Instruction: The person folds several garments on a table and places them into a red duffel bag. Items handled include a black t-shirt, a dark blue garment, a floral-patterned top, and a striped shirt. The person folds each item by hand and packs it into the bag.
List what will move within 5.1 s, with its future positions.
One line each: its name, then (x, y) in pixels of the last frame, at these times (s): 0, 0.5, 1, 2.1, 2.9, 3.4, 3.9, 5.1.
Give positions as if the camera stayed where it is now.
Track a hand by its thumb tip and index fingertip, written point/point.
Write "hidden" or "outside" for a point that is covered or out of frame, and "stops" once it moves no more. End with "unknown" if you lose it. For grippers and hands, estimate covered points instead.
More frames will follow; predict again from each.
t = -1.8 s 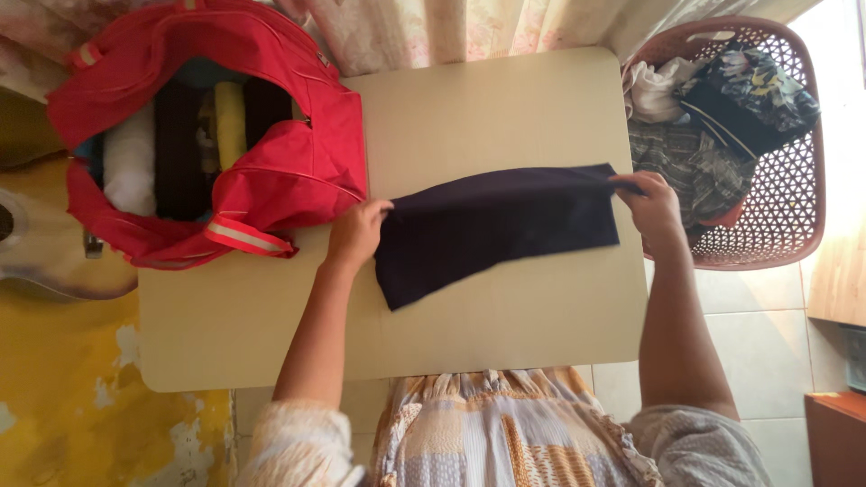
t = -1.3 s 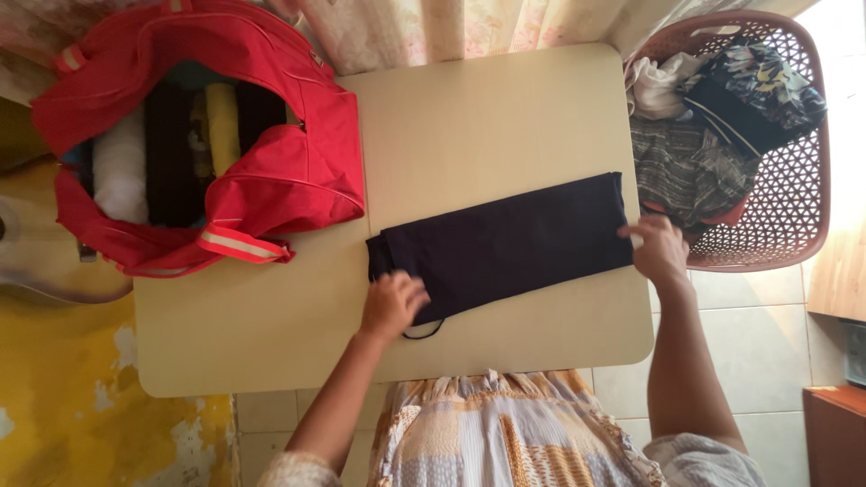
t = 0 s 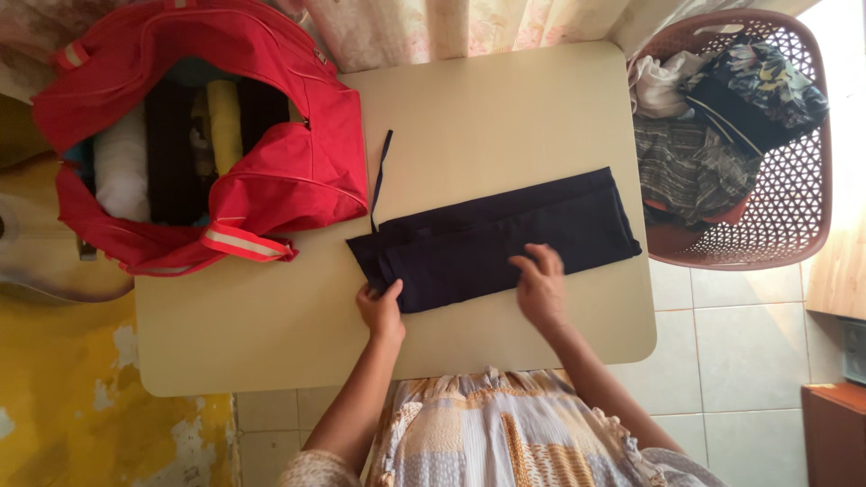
dark blue garment: (495, 243) (538, 232) (520, 235) (500, 244) (499, 226) (508, 237) (504, 242) (489, 239)
left hand: (398, 279)/(378, 274) (545, 278)/(542, 248) (480, 300)/(479, 290) (464, 304)/(474, 278) (459, 264)/(451, 261) (480, 305)/(484, 274) (479, 270)/(476, 265) (465, 250)/(452, 240)
right hand: (528, 276)/(517, 261) (566, 258)/(572, 248) (539, 260)/(537, 238) (531, 264)/(536, 244) (503, 302)/(498, 280) (508, 281)/(503, 273) (508, 295)/(497, 272) (500, 251)/(500, 226)

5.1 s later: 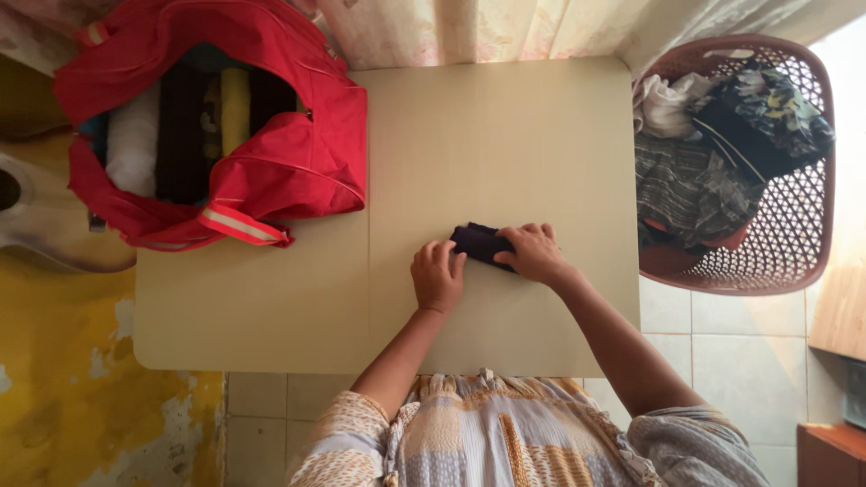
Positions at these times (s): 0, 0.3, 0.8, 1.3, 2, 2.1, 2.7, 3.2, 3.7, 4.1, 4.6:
dark blue garment: (487, 246) (488, 246) (479, 246) (233, 139) (255, 134) (251, 135) (264, 140) (244, 137) (210, 125) stops
left hand: (463, 255)/(451, 244) (453, 262)/(445, 259) (352, 233)/(337, 220) (244, 234)/(240, 221) (248, 243)/(250, 236) (252, 244)/(254, 241) (257, 240)/(250, 230) (246, 232)/(229, 207) (289, 231)/(291, 220) (495, 293)/(496, 259) (568, 279)/(587, 245)
right hand: (498, 259)/(500, 235) (493, 251)/(499, 226) (478, 236)/(483, 233) (220, 125)/(233, 120) (247, 134)/(270, 112) (248, 137)/(265, 108) (256, 157)/(286, 120) (255, 164)/(265, 152) (358, 213)/(354, 196) (613, 229)/(616, 222) (719, 166)/(762, 161)

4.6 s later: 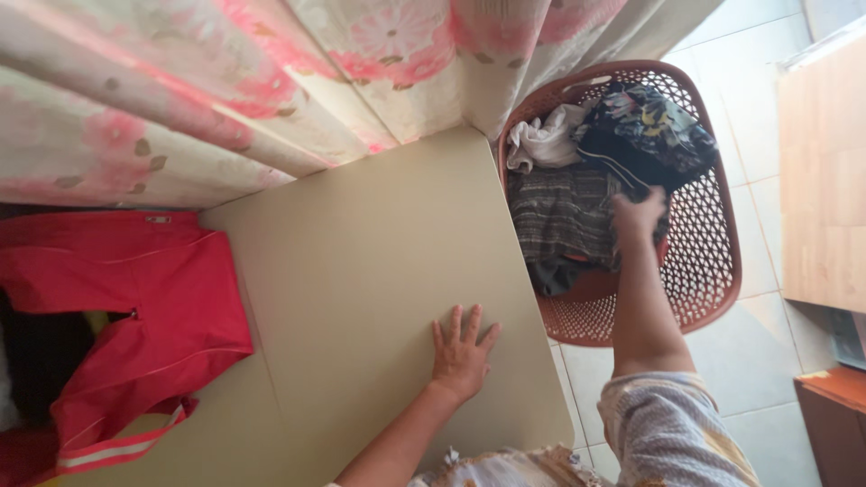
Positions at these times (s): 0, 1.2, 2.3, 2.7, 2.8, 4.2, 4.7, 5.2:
black floral-patterned top: (647, 138) (460, 313) (363, 459) (438, 401) (447, 397) (397, 359) (406, 334) (405, 338)
left hand: (487, 368)/(497, 326) (393, 343)/(396, 323) (428, 385)/(432, 367) (398, 227)/(374, 191) (392, 202)/(367, 178) (378, 486)/(376, 460) (361, 457)/(373, 441) (333, 396)/(316, 382)
right hand: (617, 191)/(656, 177) (415, 469)/(420, 456) (448, 459)/(447, 448) (600, 368)/(603, 343) (644, 385)/(654, 369) (513, 366)/(522, 350) (551, 365)/(543, 354) (519, 322)/(520, 304)

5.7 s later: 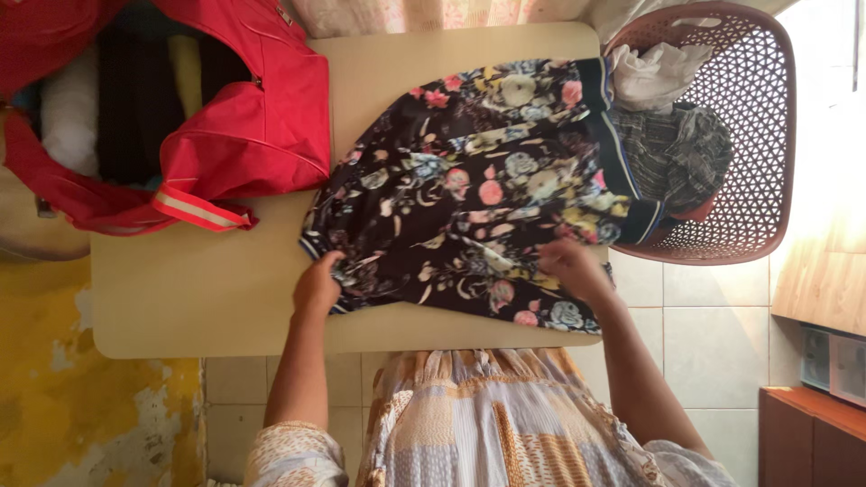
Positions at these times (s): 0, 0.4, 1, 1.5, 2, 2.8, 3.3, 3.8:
black floral-patterned top: (476, 200) (469, 208) (465, 198) (452, 192) (469, 197) (463, 198) (467, 200) (456, 204)
left hand: (328, 281)/(339, 256) (330, 286)/(341, 270) (336, 284)/(339, 267) (379, 270)/(356, 247) (393, 299)/(376, 261) (405, 312)/(397, 271) (415, 300)/(425, 283) (421, 293)/(416, 267)
right hand: (543, 266)/(544, 251) (612, 211)/(620, 203) (535, 292)/(537, 280) (559, 197)/(578, 176) (641, 247)/(651, 253) (616, 240)/(656, 242) (659, 263)/(669, 257) (599, 255)/(614, 235)

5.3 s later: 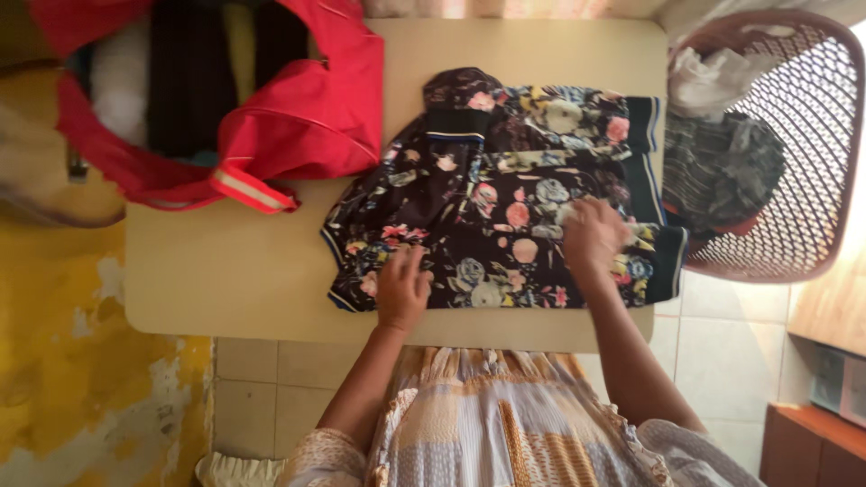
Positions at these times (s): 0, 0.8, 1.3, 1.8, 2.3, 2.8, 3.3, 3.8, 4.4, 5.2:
black floral-patterned top: (501, 200) (498, 201) (501, 201) (509, 203) (510, 206) (505, 205) (506, 209) (500, 220) (505, 223) (508, 222)
left hand: (429, 271)/(417, 243) (380, 283)/(387, 276) (394, 278)/(394, 260) (388, 269)/(393, 249) (387, 275)/(398, 256) (390, 283)/(391, 248) (465, 291)/(459, 251) (456, 279)/(444, 240) (452, 265)/(435, 228) (474, 255)/(459, 223)
right hand: (570, 217)/(574, 205) (523, 173)/(523, 165) (581, 237)/(611, 226) (583, 230)/(589, 231) (625, 213)/(607, 207) (638, 262)/(660, 262) (544, 253)/(565, 221) (534, 271)/(553, 244) (659, 272)/(699, 285) (592, 262)/(605, 245)

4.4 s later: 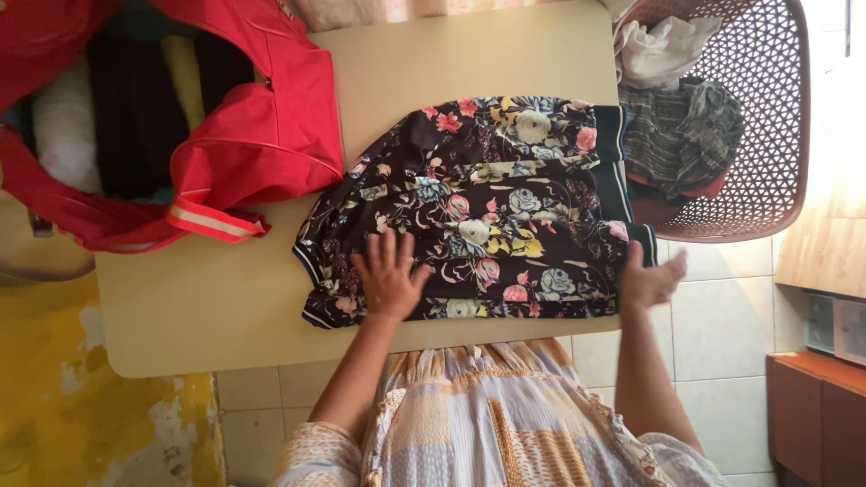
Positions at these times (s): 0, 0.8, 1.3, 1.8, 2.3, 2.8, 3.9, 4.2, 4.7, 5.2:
black floral-patterned top: (476, 216) (478, 215) (481, 212) (476, 214) (475, 229) (470, 256) (476, 260) (481, 263) (481, 255) (477, 265)
left hand: (430, 265)/(409, 232) (450, 252)/(431, 223) (399, 182)/(391, 179) (361, 145)/(356, 132) (349, 175)/(346, 181) (368, 277)/(356, 276) (360, 283)/(354, 277) (352, 269)/(346, 272) (372, 251)/(355, 239) (371, 267)/(365, 262)
right hand: (634, 240)/(675, 247) (567, 240)/(577, 222) (566, 182)/(577, 158) (595, 95)/(613, 70) (615, 178)/(613, 168) (617, 250)/(607, 232) (563, 182)/(568, 172) (607, 269)/(605, 262) (585, 250)/(612, 236) (607, 240)/(610, 234)

